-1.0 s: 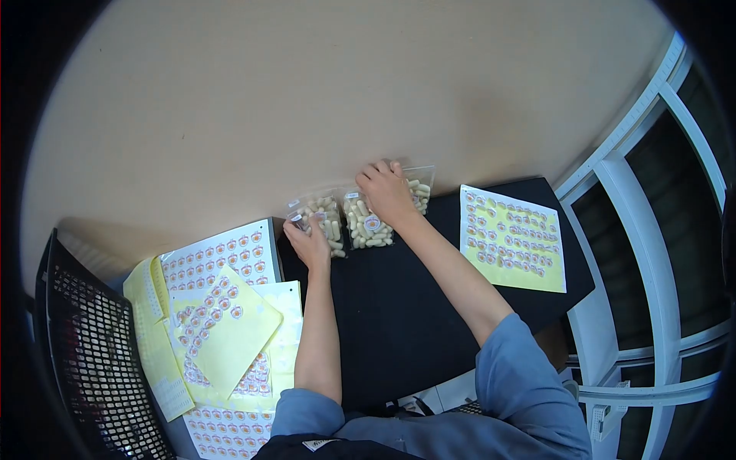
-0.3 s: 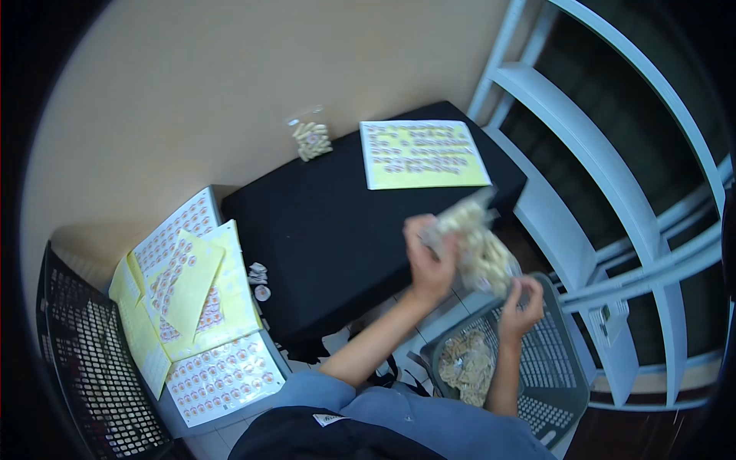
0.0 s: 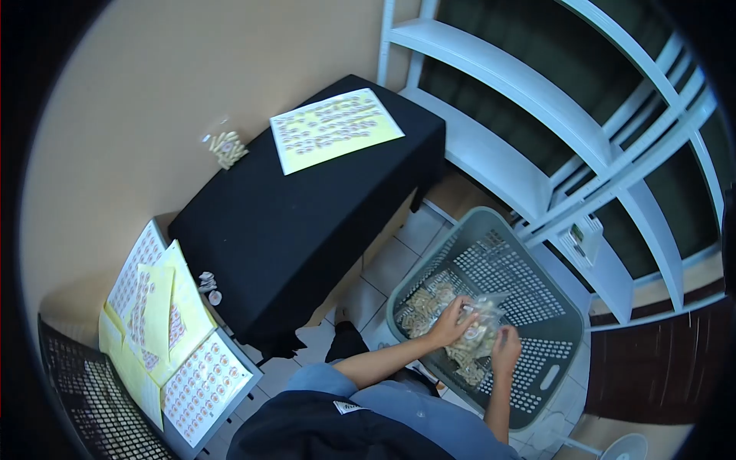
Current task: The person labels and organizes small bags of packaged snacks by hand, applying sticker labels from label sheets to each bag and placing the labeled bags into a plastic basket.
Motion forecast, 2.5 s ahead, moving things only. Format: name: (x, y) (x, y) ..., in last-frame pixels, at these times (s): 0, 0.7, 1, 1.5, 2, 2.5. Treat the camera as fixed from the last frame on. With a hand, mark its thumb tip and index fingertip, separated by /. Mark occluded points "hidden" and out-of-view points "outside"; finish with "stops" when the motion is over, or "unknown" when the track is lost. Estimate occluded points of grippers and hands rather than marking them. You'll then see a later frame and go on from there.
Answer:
clear bag of pale snack sticks: (227, 147) (227, 147) (224, 144) (308, 126) (483, 326) (502, 359)
left hand: (472, 315)/(466, 298) (245, 156)/(212, 172) (240, 144)/(208, 159) (331, 142)/(300, 137) (477, 344)/(468, 308) (416, 302)/(408, 281)
right hand: (503, 331)/(506, 330) (427, 293)/(430, 285) (425, 293)/(428, 286) (431, 313)/(436, 307) (475, 408)/(479, 410) (512, 413)/(515, 412)

